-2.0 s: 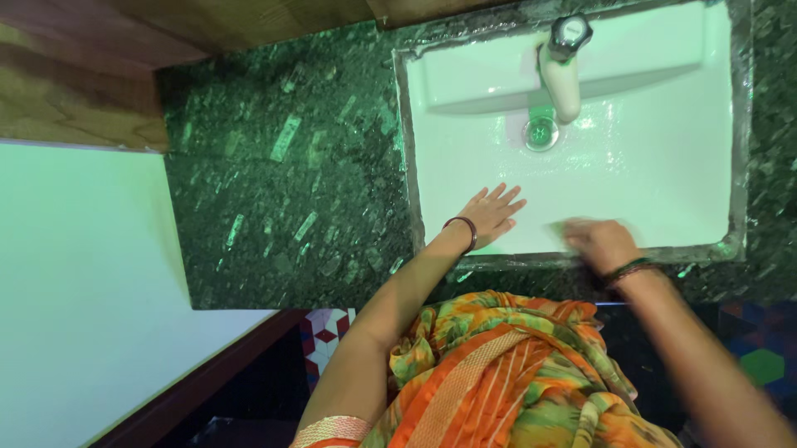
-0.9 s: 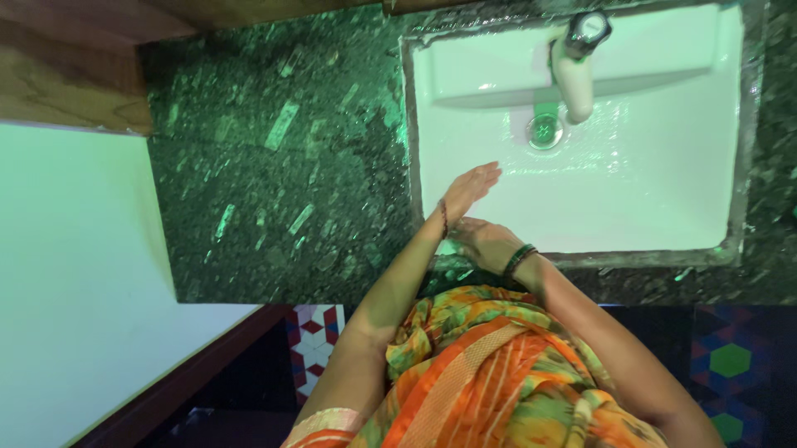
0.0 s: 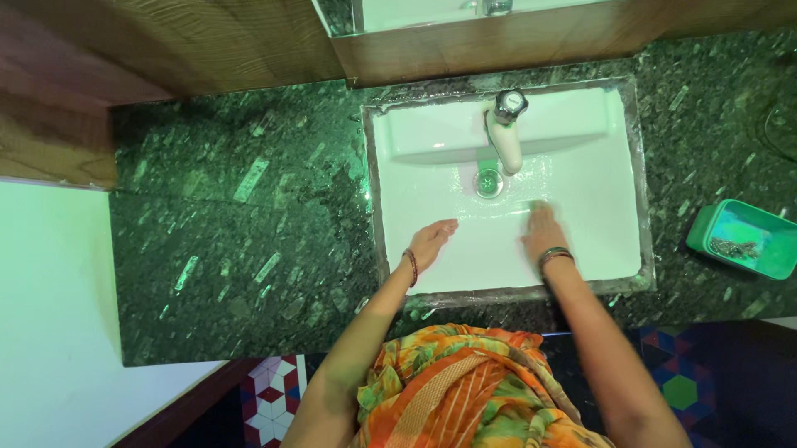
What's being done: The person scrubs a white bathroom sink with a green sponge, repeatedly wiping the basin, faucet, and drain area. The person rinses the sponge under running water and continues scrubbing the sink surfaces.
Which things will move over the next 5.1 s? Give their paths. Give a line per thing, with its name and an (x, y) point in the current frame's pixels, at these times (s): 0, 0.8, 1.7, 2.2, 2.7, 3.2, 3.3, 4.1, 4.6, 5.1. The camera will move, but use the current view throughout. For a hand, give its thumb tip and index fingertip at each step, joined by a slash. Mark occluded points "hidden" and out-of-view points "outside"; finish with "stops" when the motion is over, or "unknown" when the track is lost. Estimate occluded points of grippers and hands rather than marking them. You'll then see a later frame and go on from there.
green sponge: (537, 208) (558, 203) (456, 220) (491, 190) (535, 200) (471, 239) (528, 210) (592, 178) (607, 160) (613, 193)
left hand: (446, 227)/(454, 222) (447, 232)/(451, 221) (442, 237)/(445, 223) (444, 239)/(451, 228) (443, 244)/(452, 231) (445, 241)/(453, 229) stops
right hand: (525, 232)/(534, 202) (525, 237)/(545, 208) (453, 255)/(452, 226) (477, 215)/(490, 185) (532, 221)/(528, 197) (468, 270)/(467, 236) (503, 241)/(521, 203) (547, 215)/(600, 188) (553, 195)/(605, 166) (556, 227)/(607, 197)

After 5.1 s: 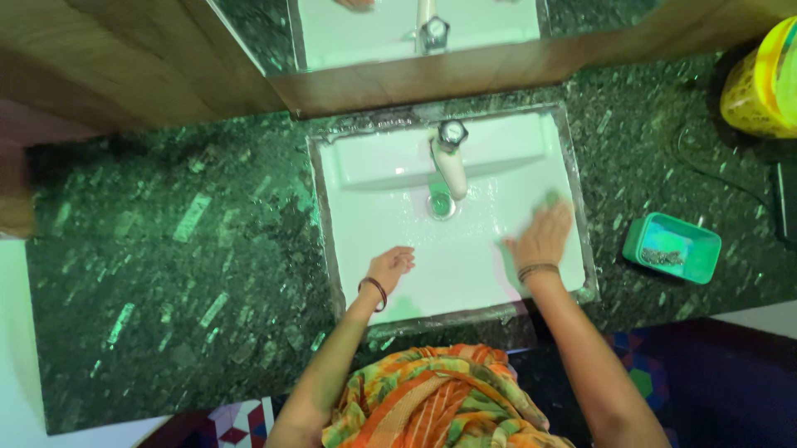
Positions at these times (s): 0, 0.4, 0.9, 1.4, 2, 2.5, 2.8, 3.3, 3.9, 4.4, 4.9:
green sponge: (552, 203) (540, 227) (477, 183) (552, 257) (538, 244) (513, 218) (502, 259) (511, 241) (470, 183) (504, 174) (542, 154)
right hand: (504, 239)/(546, 206) (502, 265)/(544, 232) (462, 230)/(477, 186) (521, 294)/(556, 257) (502, 273)/(543, 239) (487, 254)/(518, 212) (466, 290)/(493, 274) (471, 275)/(497, 265) (439, 215)/(462, 184) (483, 209)/(502, 177) (498, 189)/(529, 158)

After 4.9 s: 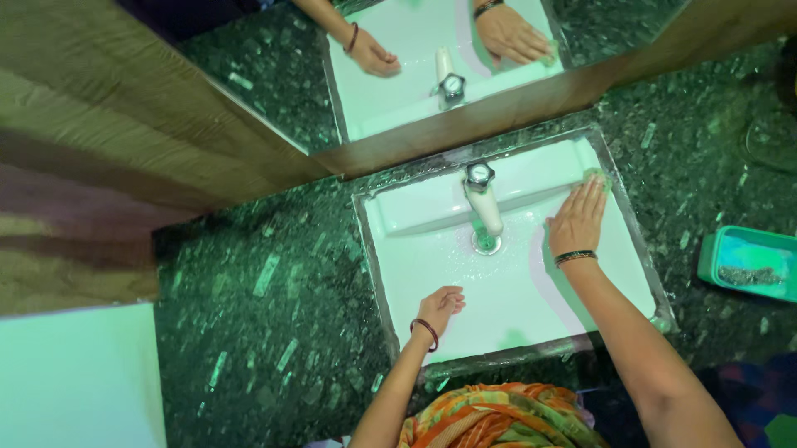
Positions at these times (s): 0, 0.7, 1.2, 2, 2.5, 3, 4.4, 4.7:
green sponge: (595, 180) (584, 250) (590, 201) (604, 245) (581, 184) (607, 244) (474, 321) (536, 251)
left hand: (453, 296)/(460, 289) (453, 295)/(459, 287) (456, 295)/(463, 287) (455, 296)/(462, 288) (454, 297)/(463, 288) (455, 295)/(463, 287) (459, 304)/(464, 293) (451, 314)/(451, 297)
right hand: (551, 221)/(581, 186) (553, 290)/(580, 251) (557, 247)/(588, 206) (561, 284)/(606, 250) (538, 229)/(579, 196) (550, 277)/(598, 247) (472, 357)/(477, 325) (513, 292)/(532, 267)

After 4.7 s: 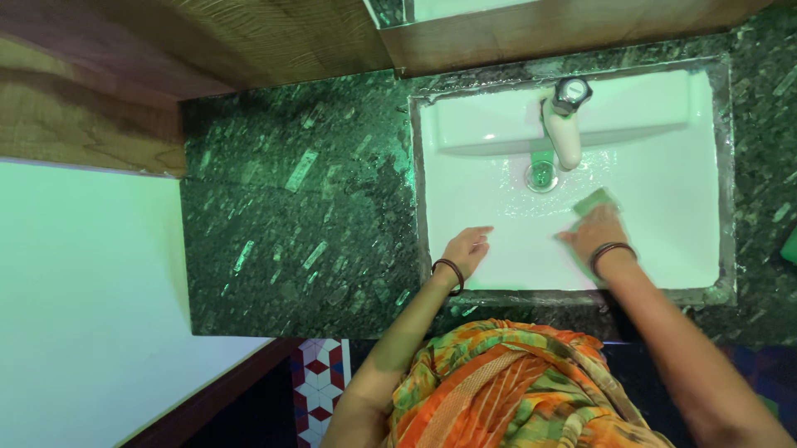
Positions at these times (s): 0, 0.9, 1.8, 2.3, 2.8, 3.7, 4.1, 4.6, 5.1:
green sponge: (594, 203) (473, 227) (445, 178) (435, 199) (433, 235) (440, 161) (544, 172) (513, 164) (544, 184)
left hand: (486, 246)/(490, 229) (469, 246)/(466, 231) (466, 265)/(472, 259) (464, 265)/(466, 260) (468, 267)/(462, 262) (468, 264)/(472, 259) (467, 263)/(474, 257) (460, 263)/(466, 257) (467, 268)/(474, 262)
right hand: (555, 239)/(581, 219) (480, 250)/(474, 239) (446, 186)/(444, 174) (435, 208)/(433, 202) (441, 237)/(434, 219) (426, 203)/(426, 165) (511, 201)/(541, 170) (500, 207)/(508, 162) (551, 189)/(552, 180)

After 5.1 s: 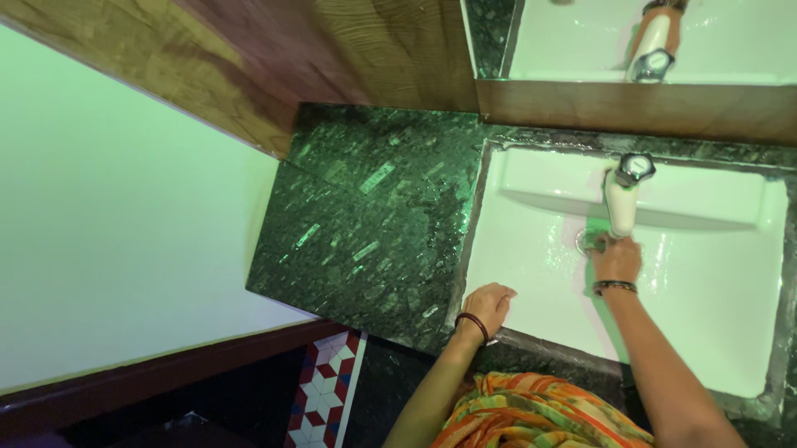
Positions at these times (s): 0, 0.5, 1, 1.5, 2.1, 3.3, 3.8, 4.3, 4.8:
green sponge: (598, 241) (578, 214) (646, 219) (564, 206) (567, 208) (593, 219) (637, 221) (564, 222) (532, 210)
right hand: (604, 247)/(607, 239) (580, 211)/(581, 207) (648, 215)/(647, 211) (574, 202)/(580, 201) (598, 207)/(600, 207) (612, 223)/(620, 218) (616, 222)/(627, 214) (561, 238)/(561, 229) (531, 224)/(539, 211)

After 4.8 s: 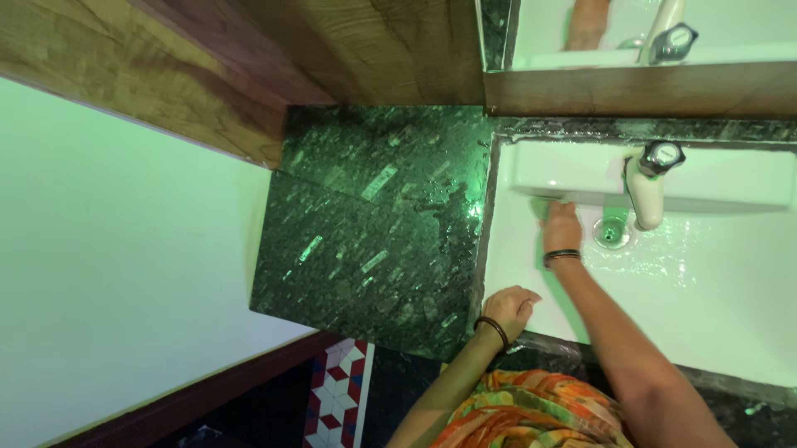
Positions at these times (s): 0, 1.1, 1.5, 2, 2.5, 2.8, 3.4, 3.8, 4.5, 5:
green sponge: (547, 205) (693, 224) (544, 272) (570, 306) (593, 279) (519, 274) (504, 266) (506, 245) (516, 223) (606, 254)
left hand: (528, 303)/(536, 301) (524, 297)/(531, 294) (522, 291)/(529, 289) (525, 287)/(531, 273) (540, 309)/(539, 304) (545, 320)/(540, 311) (529, 305)/(525, 292) (528, 297)/(527, 294) (527, 302)/(530, 302) (525, 299)/(527, 300)
right hand: (545, 220)/(554, 206) (636, 250)/(677, 227) (551, 301)/(548, 280) (579, 319)/(574, 305) (589, 298)/(597, 285) (528, 281)/(523, 269) (520, 263)/(501, 255) (519, 279)/(502, 254) (519, 271)/(509, 232) (573, 291)/(592, 256)

